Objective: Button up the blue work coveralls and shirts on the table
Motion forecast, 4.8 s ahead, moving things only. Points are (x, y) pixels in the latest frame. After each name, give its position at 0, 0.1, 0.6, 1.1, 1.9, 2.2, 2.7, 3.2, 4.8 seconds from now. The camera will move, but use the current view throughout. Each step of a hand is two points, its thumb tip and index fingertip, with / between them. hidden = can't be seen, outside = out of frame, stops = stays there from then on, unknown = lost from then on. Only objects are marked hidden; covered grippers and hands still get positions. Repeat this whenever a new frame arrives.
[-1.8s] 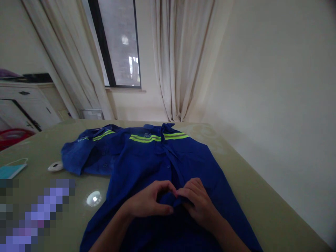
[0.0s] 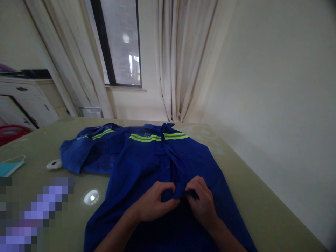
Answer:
blue work shirt with neon yellow stripes: (170, 179) (170, 179) (170, 178) (170, 178) (171, 178) (171, 177) (171, 177) (172, 176) (173, 195)
left hand: (178, 202)/(177, 197) (179, 202)/(177, 199) (169, 185)/(170, 187) (176, 194)/(171, 198) (173, 184)/(170, 190) (173, 185)/(174, 192) (175, 188)/(176, 182) (175, 191)/(175, 188) outside
right hand: (189, 189)/(186, 193) (189, 189)/(187, 196) (185, 187)/(178, 186) (177, 188)/(177, 190) (180, 187)/(179, 185) (181, 188)/(180, 189) (181, 189)/(183, 194) (180, 190)/(178, 192) outside

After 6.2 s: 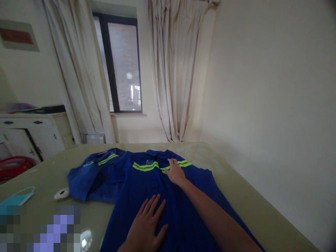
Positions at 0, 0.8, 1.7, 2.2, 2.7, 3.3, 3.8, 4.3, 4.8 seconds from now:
blue work shirt with neon yellow stripes: (170, 203) (171, 204) (171, 202) (171, 204) (170, 205) (167, 188) (164, 191) (165, 190) (166, 189)
left hand: (165, 226)/(167, 201) (165, 244)/(167, 211) (183, 229)/(186, 204) (182, 235)/(186, 210) (171, 208)/(172, 191) (160, 188)/(165, 182) (168, 249)/(171, 227) (169, 228)/(172, 227) (175, 221)/(171, 222)
right hand: (167, 169)/(168, 160) (187, 159)/(182, 158) (175, 163)/(183, 160) (170, 171)/(173, 162) (169, 209)/(171, 191) (165, 212)/(166, 198) outside/(174, 231) (184, 235)/(177, 224) (179, 192)/(180, 189)

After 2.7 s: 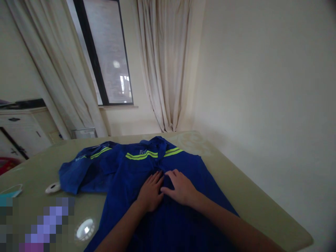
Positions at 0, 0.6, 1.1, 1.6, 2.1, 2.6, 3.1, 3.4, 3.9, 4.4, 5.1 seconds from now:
blue work shirt with neon yellow stripes: (163, 188) (160, 174) (157, 176) (158, 175) (158, 174) (162, 174) (159, 173) stops
left hand: (164, 190)/(165, 176) (153, 174)/(158, 169) (161, 222)/(164, 205) (162, 206)/(165, 205) (167, 199)/(163, 201) (160, 174)/(161, 177) (159, 175)/(161, 176) (158, 175)/(159, 177) (154, 172)/(155, 172) (157, 175)/(159, 175) (162, 194)/(164, 192)
right hand: (161, 191)/(164, 176) (158, 193)/(159, 182) (174, 226)/(166, 208) (175, 210)/(169, 202) (170, 175)/(171, 173) (180, 165)/(185, 164) (171, 183)/(171, 172) (173, 175)/(178, 170) (160, 177)/(162, 174) (166, 173)/(166, 172) (176, 189)/(174, 189)

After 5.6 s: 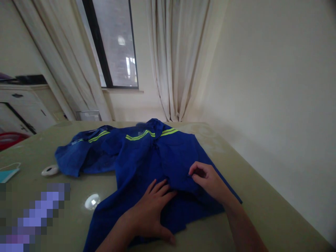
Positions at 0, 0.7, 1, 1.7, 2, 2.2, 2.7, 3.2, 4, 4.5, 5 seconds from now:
left hand: (173, 240)/(180, 191) (171, 190)/(172, 199) (169, 181)/(164, 184) (166, 177)/(165, 181) (165, 180)/(166, 182) (166, 185)/(170, 179) (164, 181)/(169, 177) (167, 180)/(168, 179) (168, 179)/(167, 179) (168, 179)/(169, 181) (166, 176)/(167, 179)
right hand: (192, 176)/(190, 176) (189, 168)/(188, 168) (173, 178)/(174, 174) (169, 178)/(170, 179) (170, 177)/(170, 178) (170, 177)/(170, 179) (167, 180)/(169, 178) (169, 180)/(171, 180) (170, 179)/(168, 176) (172, 180)/(170, 178) (170, 181)/(169, 181)

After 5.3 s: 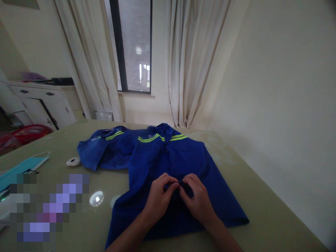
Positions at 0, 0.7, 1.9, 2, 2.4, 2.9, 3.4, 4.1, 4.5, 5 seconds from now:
left hand: (177, 182)/(179, 185) (176, 186)/(183, 183) (181, 192)/(183, 190) (181, 199)/(184, 197) (189, 221)/(194, 223) (175, 193)/(182, 182) (175, 188)/(182, 183) (177, 184)/(178, 186) (178, 182)/(184, 181) (178, 182)/(181, 182)
right hand: (181, 185)/(181, 186) (183, 187)/(183, 189) (184, 190)/(184, 191) (187, 187)/(187, 193) (189, 191)/(188, 180) (198, 183)/(194, 177) (191, 185)/(193, 170) (192, 179)/(194, 171) (186, 179)/(187, 171) (183, 181)/(183, 174)

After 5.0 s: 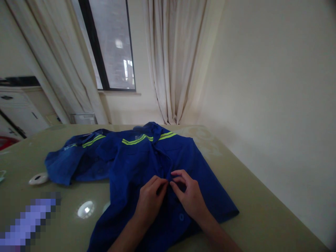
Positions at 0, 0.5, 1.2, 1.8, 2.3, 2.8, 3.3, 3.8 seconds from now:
left hand: (166, 184)/(170, 183) (168, 182)/(170, 183) (170, 180)/(171, 187) (168, 177)/(166, 189) (168, 177)/(163, 189) (168, 183)/(168, 179) (166, 184)/(171, 183) (164, 186)/(168, 183)
right hand: (171, 183)/(170, 175) (173, 179)/(175, 176) (171, 178)/(175, 179) (175, 183)/(175, 182) (166, 192)/(167, 183) (172, 179)/(170, 181) (172, 182)/(171, 182) (171, 186)/(169, 188)

